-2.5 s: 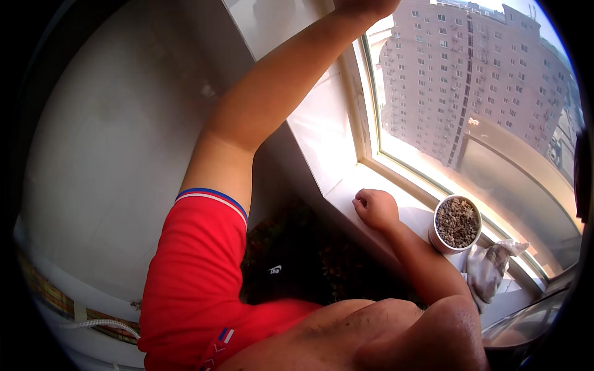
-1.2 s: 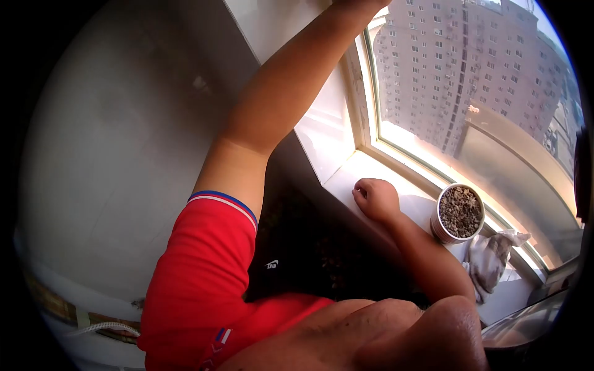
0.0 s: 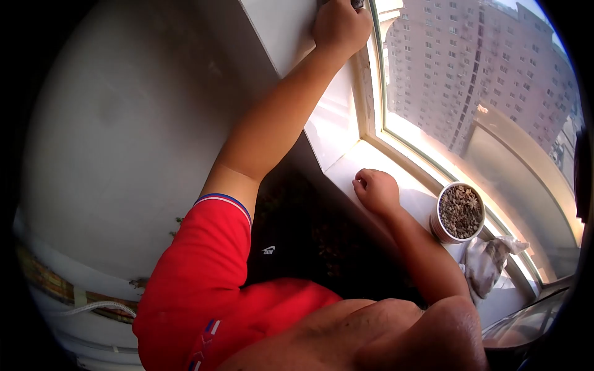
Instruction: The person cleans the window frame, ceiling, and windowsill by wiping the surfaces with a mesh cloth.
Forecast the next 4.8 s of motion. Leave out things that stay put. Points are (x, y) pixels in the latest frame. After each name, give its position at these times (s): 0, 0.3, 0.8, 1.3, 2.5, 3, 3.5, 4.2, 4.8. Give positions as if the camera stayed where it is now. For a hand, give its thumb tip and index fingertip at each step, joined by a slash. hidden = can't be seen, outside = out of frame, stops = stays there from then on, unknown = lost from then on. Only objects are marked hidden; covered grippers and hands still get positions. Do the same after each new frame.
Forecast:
silver-gray mesh cloth: (356, 4) hidden hidden hidden (359, 163) (390, 140) (374, 9) hidden hidden
left hand: (355, 3)/(345, 1) outside outside outside (354, 164)/(356, 171) (297, 152)/(297, 135) (316, 107)/(270, 85) (310, 117)/(279, 92) (308, 124)/(280, 98)
right hand: (357, 182)/(360, 182) (356, 183)/(359, 182) (356, 183)/(359, 182) (356, 183)/(360, 183) (361, 180)/(372, 164) (393, 139)/(398, 135) outside outside (371, 77)/(388, 93)

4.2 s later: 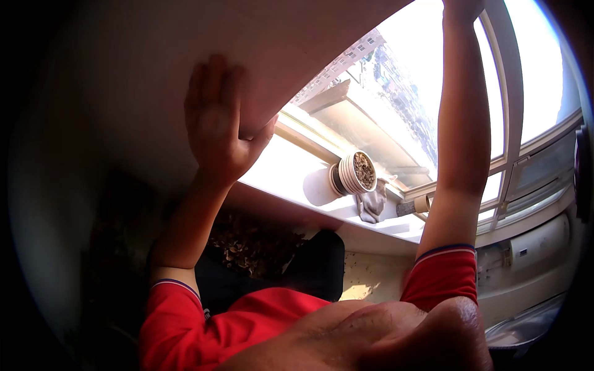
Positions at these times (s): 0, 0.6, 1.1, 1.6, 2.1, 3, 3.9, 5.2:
left hand: (268, 112)/(236, 65) (258, 121)/(233, 77) (258, 119)/(232, 80) (260, 121)/(233, 80) (259, 121)/(232, 81) (260, 123)/(236, 86) (257, 123)/(234, 89) (257, 124)/(233, 91)
right hand: outside (305, 57)/(311, 76) (312, 49)/(321, 67) (281, 75)/(296, 90) (318, 50)/(316, 47) (323, 44)/(328, 48) (332, 46)/(325, 52) (329, 49)/(328, 55)

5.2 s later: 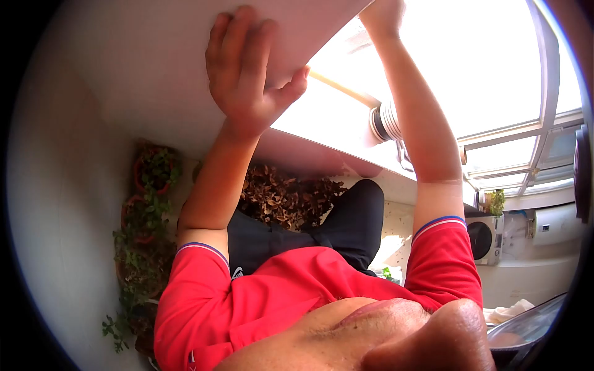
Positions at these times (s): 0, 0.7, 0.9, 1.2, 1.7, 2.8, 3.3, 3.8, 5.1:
silver-gray mesh cloth: hidden hidden (346, 17) (316, 40) hidden hidden (357, 3) (319, 24) (313, 94)
left hand: (296, 62)/(266, 24) (298, 64)/(271, 23) (298, 62)/(266, 21) (298, 59)/(270, 25) (292, 62)/(269, 22) (300, 65)/(265, 28) (296, 64)/(264, 24) (299, 67)/(264, 27) (317, 94)/(310, 85)
right hand: outside outside outside/(343, 12) (304, 29)/(311, 43) outside outside/(357, 6) outside/(356, 9) (315, 32)/(326, 39) (317, 102)/(312, 92)

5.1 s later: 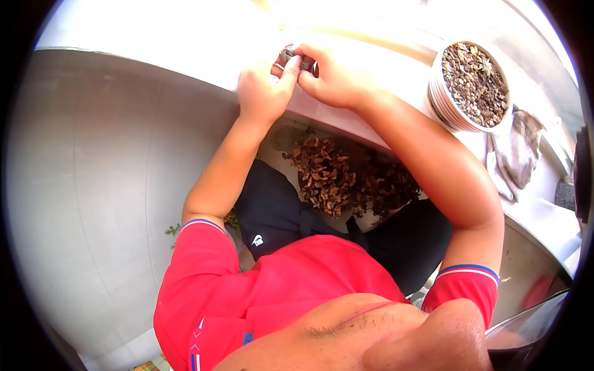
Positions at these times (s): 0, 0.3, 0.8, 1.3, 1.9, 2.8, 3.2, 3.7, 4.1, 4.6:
silver-gray mesh cloth: (296, 59) (302, 57) (387, 37) (362, 23) (361, 32) (342, 28) (354, 34) (339, 26) (415, 44) (415, 46)
left hand: (297, 59)/(292, 49) (302, 51)/(307, 38) (385, 52)/(379, 48) (362, 30)/(362, 20) (358, 18)/(347, 21) (340, 17)/(326, 18) (359, 20)/(348, 23) (341, 16)/(329, 19) (415, 33)/(400, 35) (419, 39)/(400, 37)
right hand: (303, 68)/(301, 56) (306, 70)/(301, 53) (283, 132)/(291, 124) (283, 123)/(290, 120) (283, 112)/(288, 104) (288, 111)/(296, 105) (286, 110)/(295, 104) (289, 117)/(298, 114) (286, 153)/(287, 148) (282, 156)/(282, 149)

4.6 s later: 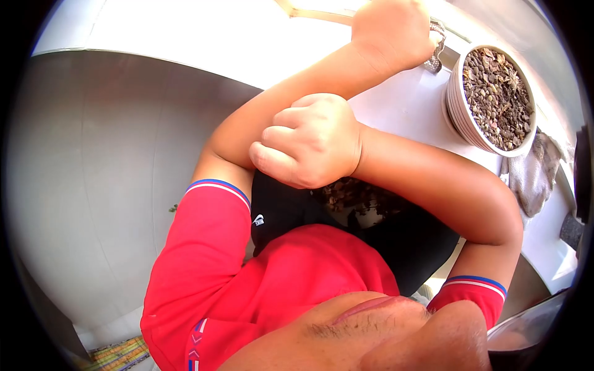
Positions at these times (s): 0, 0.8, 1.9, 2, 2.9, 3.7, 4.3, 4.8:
silver-gray mesh cloth: (435, 45) (444, 48) (419, 47) (421, 45) (430, 63) (432, 67) outside outside
left hand: (441, 38)/(420, 33) (432, 26)/(420, 27) (395, 30)/(387, 33) (406, 31)/(405, 19) (418, 50)/(430, 39) (424, 53)/(433, 43) outside outside
right hand: (276, 155)/(275, 150) (274, 164)/(281, 159) (274, 163)/(276, 156) (276, 164)/(277, 158) (279, 159)/(279, 153) (280, 164)/(280, 157) (274, 175)/(275, 170) (277, 132)/(252, 127)

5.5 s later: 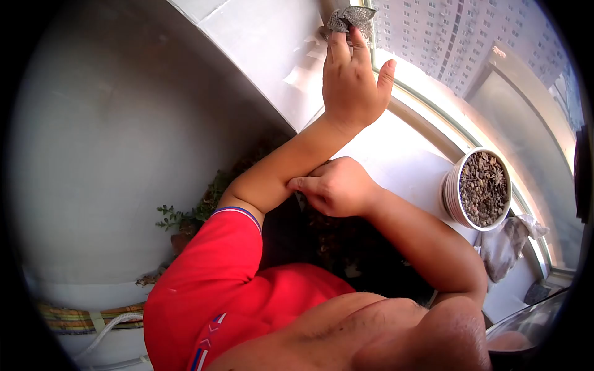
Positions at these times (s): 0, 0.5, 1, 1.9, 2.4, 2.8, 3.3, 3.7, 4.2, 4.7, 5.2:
silver-gray mesh cloth: (349, 19) (333, 9) (338, 7) (347, 3) outside outside outside outside outside outside hidden
left hand: (391, 63)/(356, 27) (352, 29)/(342, 9) (347, 2)/(348, 3) (349, 11)/(351, 15) outside outside outside outside outside outside outside
right hand: (315, 189)/(291, 183) (314, 181)/(288, 162) (314, 164)/(303, 147) (315, 179)/(295, 145) (313, 175)/(299, 139) (315, 171)/(309, 132) (322, 168)/(321, 121) (318, 167)/(315, 131) (316, 164)/(309, 137) (313, 171)/(306, 155) (311, 172)/(308, 160)

